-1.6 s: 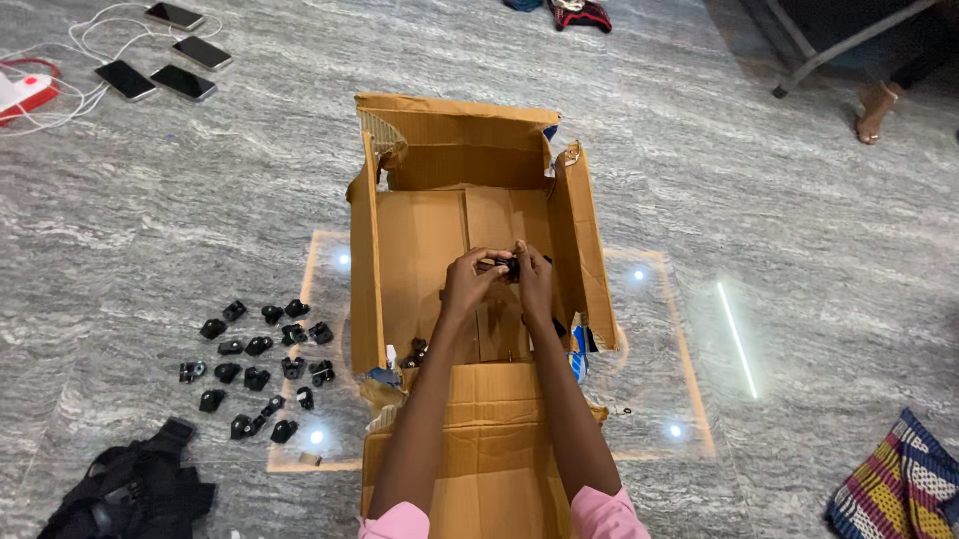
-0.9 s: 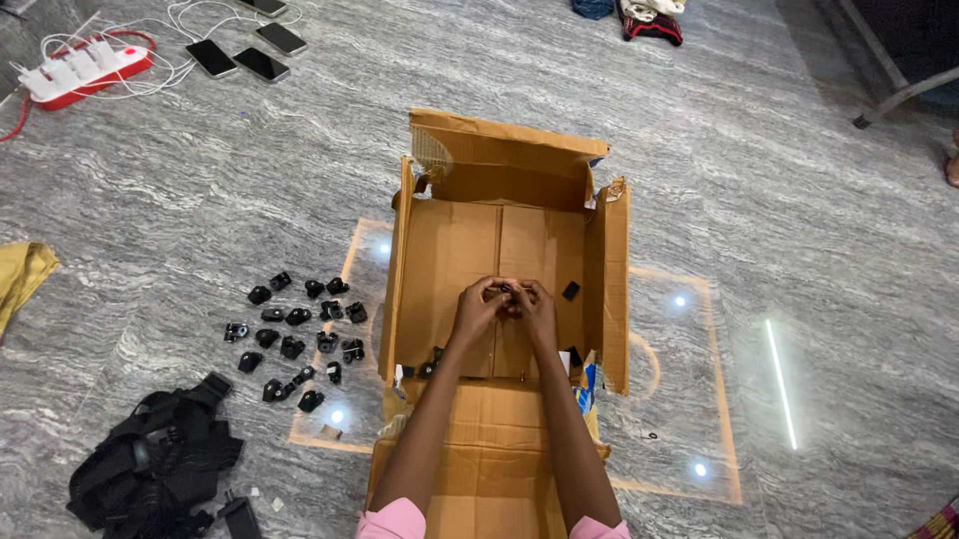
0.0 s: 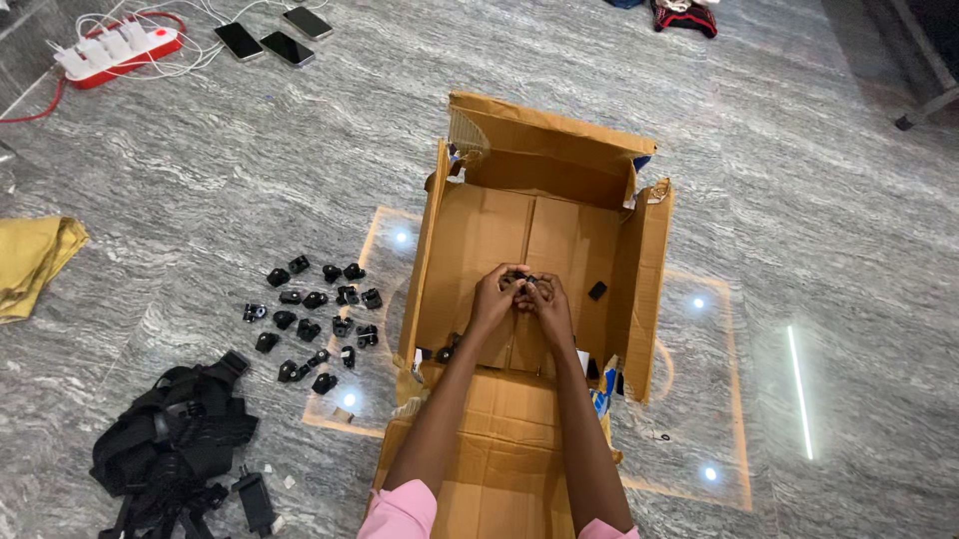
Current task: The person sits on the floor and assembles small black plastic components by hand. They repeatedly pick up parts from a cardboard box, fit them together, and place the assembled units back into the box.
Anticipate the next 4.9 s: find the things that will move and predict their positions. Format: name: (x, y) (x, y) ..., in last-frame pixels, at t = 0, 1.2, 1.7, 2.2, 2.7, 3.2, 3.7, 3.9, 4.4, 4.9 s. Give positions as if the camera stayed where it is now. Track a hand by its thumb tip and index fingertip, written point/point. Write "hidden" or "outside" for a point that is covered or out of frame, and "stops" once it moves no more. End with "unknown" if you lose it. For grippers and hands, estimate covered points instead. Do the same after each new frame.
left hand: (523, 281)/(524, 270) (521, 273)/(522, 263) (519, 271)/(511, 242) (640, 220)/(637, 145) (507, 278)/(501, 264) (510, 283)/(510, 285) (515, 291)/(517, 277) (513, 284)/(515, 278) (515, 291)/(517, 286) (515, 296)/(514, 294)
right hand: (530, 283)/(532, 277) (533, 274)/(524, 276) (532, 273)/(526, 275) (519, 282)/(517, 273) (528, 281)/(531, 270) (511, 298)/(519, 283) (526, 294)/(519, 291) (525, 296)/(521, 290) (528, 295)/(521, 289) (531, 292)/(518, 300)

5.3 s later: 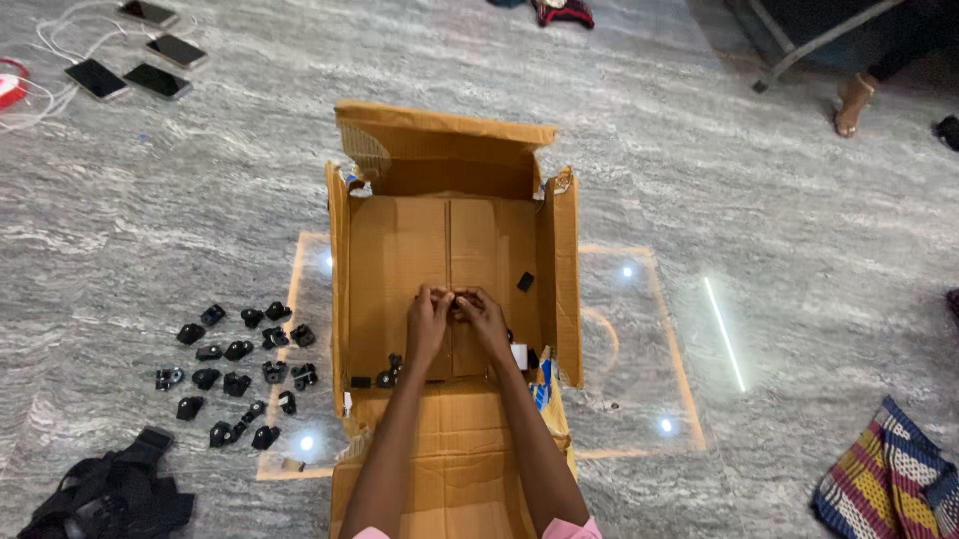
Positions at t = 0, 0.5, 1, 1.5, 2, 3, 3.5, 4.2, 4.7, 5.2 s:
left hand: (449, 295)/(443, 295) (449, 293)/(444, 295) (450, 293)/(453, 296) (453, 295)/(454, 299) (449, 292)/(461, 301) (454, 300)/(459, 309) (458, 292)/(454, 300) (439, 307)/(438, 303) (445, 320)/(447, 314) (448, 317)/(447, 316)
right hand: (461, 299)/(457, 293) (459, 294)/(451, 295) (463, 283)/(459, 295) (466, 284)/(461, 296) (461, 286)/(462, 297) (464, 290)/(459, 313) (462, 280)/(458, 305) (443, 290)/(459, 293) (452, 296)/(466, 307) (453, 293)/(458, 304)

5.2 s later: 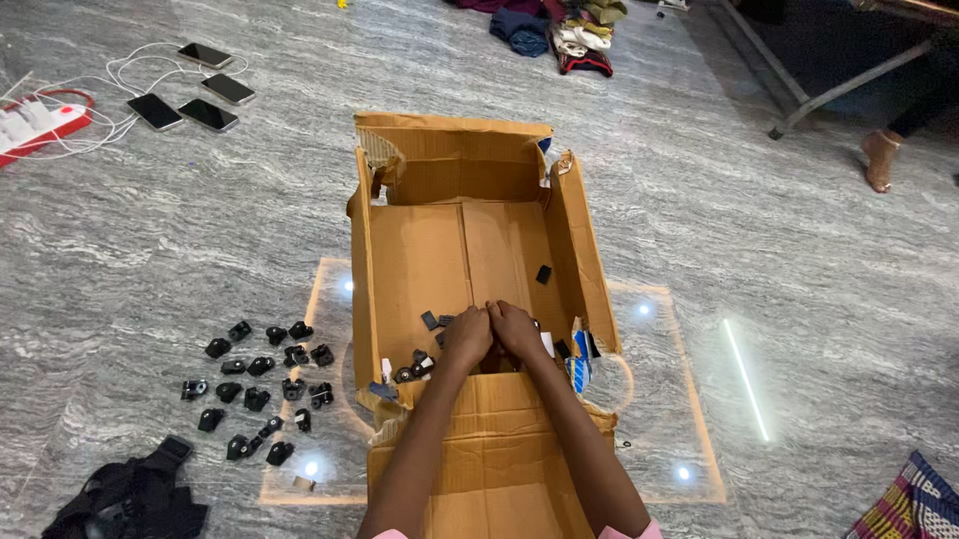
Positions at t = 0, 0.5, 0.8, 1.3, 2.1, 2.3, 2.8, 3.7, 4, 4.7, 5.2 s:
left hand: (483, 325)/(481, 325) (492, 318)/(486, 321) (493, 316)/(489, 316) (495, 318)/(487, 320) (481, 306)/(477, 313) (481, 305)/(477, 319) (484, 312)/(480, 327) (485, 316)/(476, 321) (491, 315)/(482, 317) (493, 322)/(495, 317) (495, 313)/(493, 321)
right hand: (489, 300)/(493, 313) (500, 307)/(489, 323) (500, 305)/(493, 323) (501, 310)/(492, 328) (498, 313)/(492, 314) (494, 318)/(489, 320) (489, 323)/(492, 317) (491, 315)/(483, 324) (501, 306)/(490, 322) (504, 305)/(507, 334) (501, 303)/(506, 336)

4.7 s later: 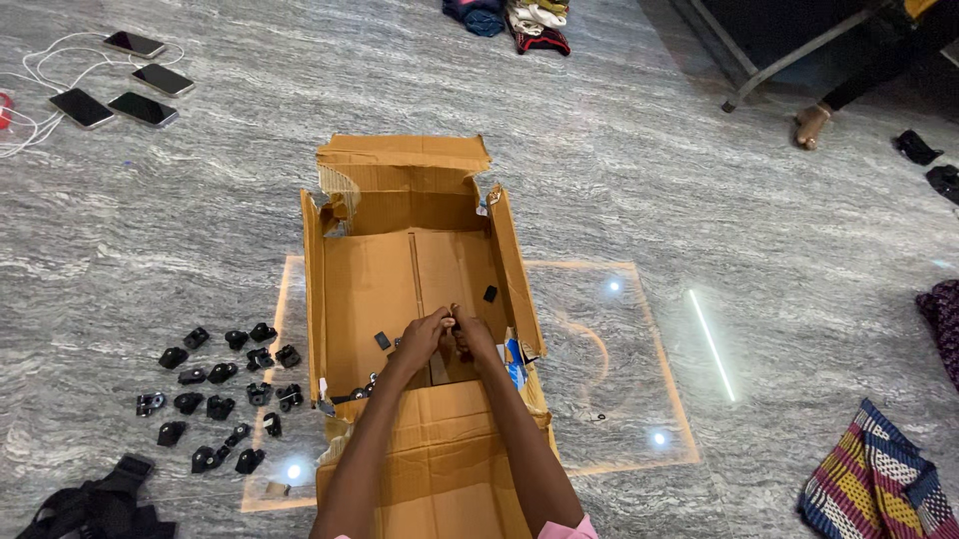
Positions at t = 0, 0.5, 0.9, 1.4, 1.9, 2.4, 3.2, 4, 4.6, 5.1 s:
left hand: (445, 323)/(448, 318) (446, 314)/(446, 321) (445, 318)/(447, 333) (447, 321)/(444, 330) (443, 317)/(439, 326) (430, 313)/(423, 312) (433, 319)/(419, 318) (446, 331)/(433, 330) (445, 330)/(432, 330) (432, 324)/(423, 318)
right hand: (456, 304)/(461, 333) (454, 302)/(460, 335) (451, 305)/(446, 330) (457, 306)/(453, 334) (453, 306)/(452, 335) (439, 312)/(434, 320) (449, 340)/(471, 316) (702, 531)/(583, 512) outside/(561, 503) (522, 306)/(487, 261)

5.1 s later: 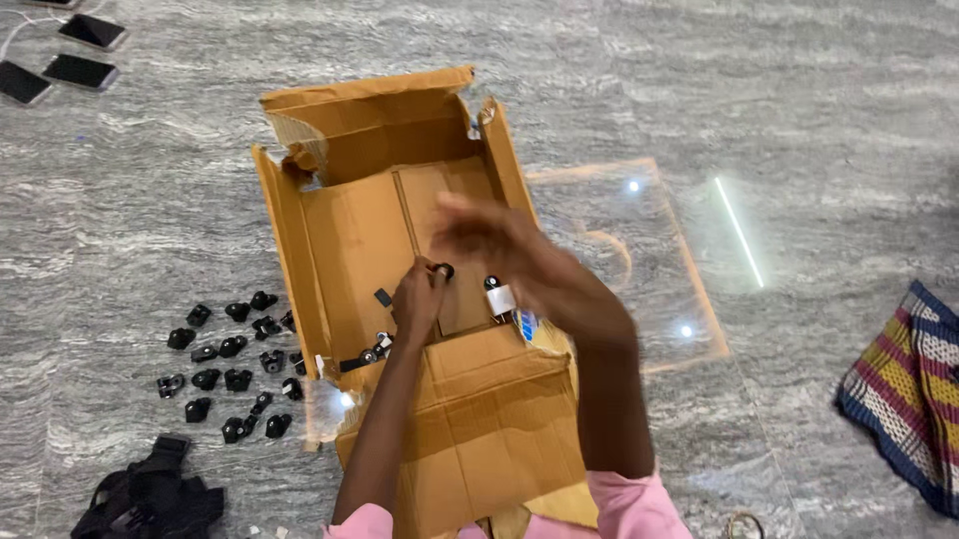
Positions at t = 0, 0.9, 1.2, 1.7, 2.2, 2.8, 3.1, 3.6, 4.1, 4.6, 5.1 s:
round black plastic mount: (444, 271) (292, 371) (210, 452) (179, 380) (150, 429) (155, 410) (153, 403) (147, 417) stops
white plug charger: (501, 301) hidden hidden (460, 309) (467, 283) (462, 296) (463, 299) (462, 312) (470, 321) stops
left hand: (440, 272)/(430, 266) (304, 382)/(280, 381) (220, 441)/(203, 440) (162, 387)/(164, 378) (149, 416)/(134, 420) (151, 401)/(133, 404) (151, 399)/(110, 413) (402, 295)/(401, 274) (417, 330)/(422, 294) (418, 327)/(413, 302) (417, 320)/(412, 301)
right hand: (510, 292)/(462, 236) (496, 293)/(498, 280) (489, 316)/(479, 291) (468, 322)/(459, 285) (463, 285)/(474, 266) (461, 297)/(469, 273) (462, 301)/(469, 273) (467, 312)/(453, 274) (472, 184)/(487, 104) (453, 286)/(447, 232) (456, 315)/(448, 278)

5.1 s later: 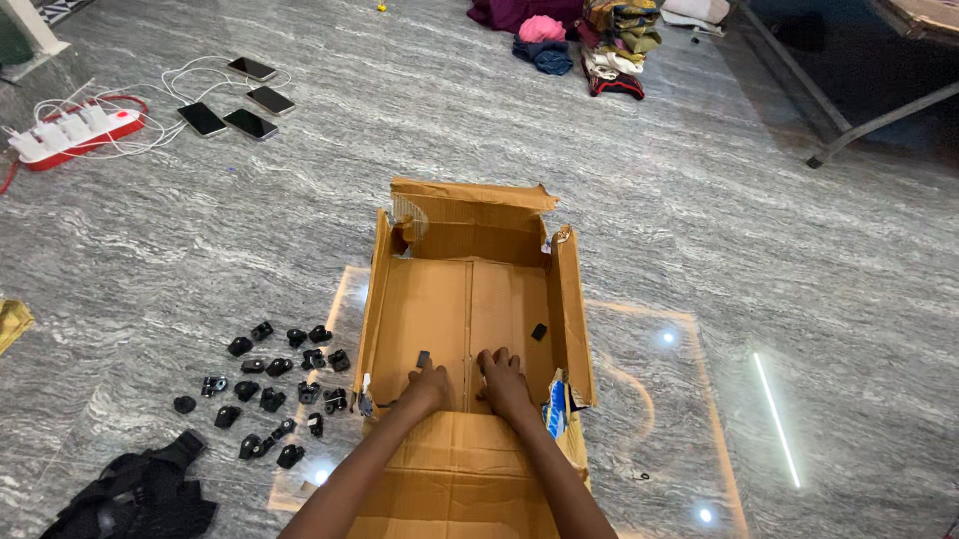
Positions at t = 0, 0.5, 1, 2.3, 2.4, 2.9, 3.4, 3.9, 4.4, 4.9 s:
small flat black pad: (423, 359) hidden hidden hidden hidden (453, 344) (469, 352) (466, 350) (454, 345) (456, 345)
left hand: (441, 395)/(441, 376) (429, 386)/(434, 360) (437, 375)/(441, 356) (448, 363)/(438, 353) (444, 357)/(434, 348) (461, 347)/(451, 337) (479, 351)/(475, 344) (475, 344)/(475, 335) (468, 341)/(468, 336) (467, 342)/(468, 335)
right hand: (479, 398)/(482, 360) (490, 368)/(494, 346) (618, 184)/(649, 164) (457, 362)/(457, 348) (457, 363)/(457, 348) (469, 344)/(464, 341) (487, 331)/(474, 337) (482, 343)/(472, 336) (487, 347)/(481, 342) (486, 344)/(479, 341)

